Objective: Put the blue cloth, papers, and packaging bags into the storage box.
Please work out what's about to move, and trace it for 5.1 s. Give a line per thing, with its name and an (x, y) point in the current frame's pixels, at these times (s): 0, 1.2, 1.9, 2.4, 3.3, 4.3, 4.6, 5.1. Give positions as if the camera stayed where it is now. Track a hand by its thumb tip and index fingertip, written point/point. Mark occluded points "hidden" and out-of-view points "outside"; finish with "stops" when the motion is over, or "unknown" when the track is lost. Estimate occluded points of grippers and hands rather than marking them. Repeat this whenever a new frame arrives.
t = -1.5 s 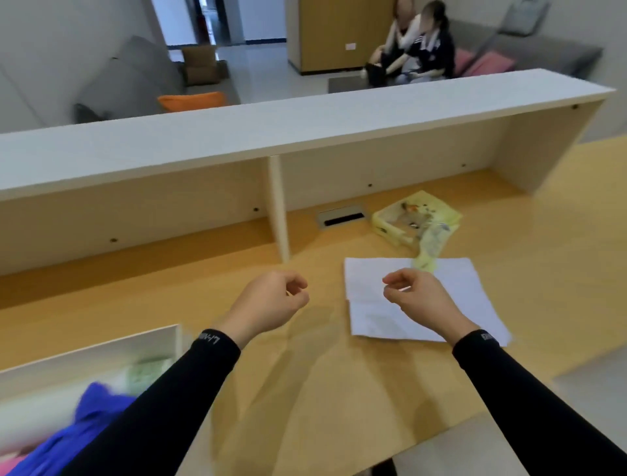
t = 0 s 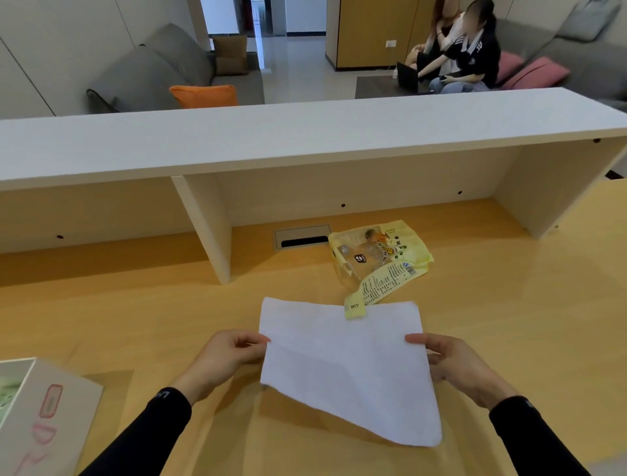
white printed paper: (350, 363) (193, 300) outside outside hidden outside stops
yellow plastic packaging bag: (380, 257) (380, 257) (380, 257) (380, 257) (380, 257) (294, 273) (83, 324) outside
left hand: (269, 348)/(271, 347) (56, 327)/(49, 325) outside outside (316, 289)/(316, 284) (246, 261)/(247, 252) outside outside
right hand: (432, 380)/(406, 343) (283, 311)/(296, 298) outside outside (416, 282)/(425, 273) (347, 268)/(347, 265) (139, 340)/(146, 331) outside

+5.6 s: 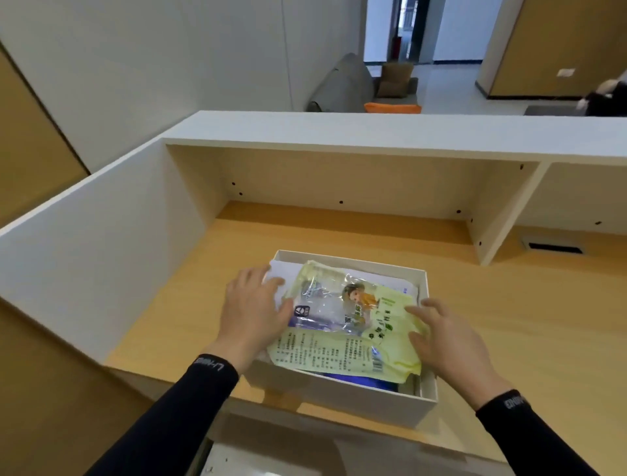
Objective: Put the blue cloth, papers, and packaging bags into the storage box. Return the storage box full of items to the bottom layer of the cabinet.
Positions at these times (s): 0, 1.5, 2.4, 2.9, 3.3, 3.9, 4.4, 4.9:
white printed paper: (318, 290) (221, 340) outside outside outside outside outside (266, 395)
yellow plastic packaging bag: (345, 322) (378, 385) outside outside outside outside outside (298, 406)
white storage box: (343, 348) outside outside outside outside outside outside (289, 417)
left hand: (292, 294)/(282, 272) (64, 428)/(74, 447) outside outside outside outside outside (248, 444)/(251, 440)
right hand: (409, 330)/(405, 303) outside outside outside outside outside outside (309, 451)/(312, 449)

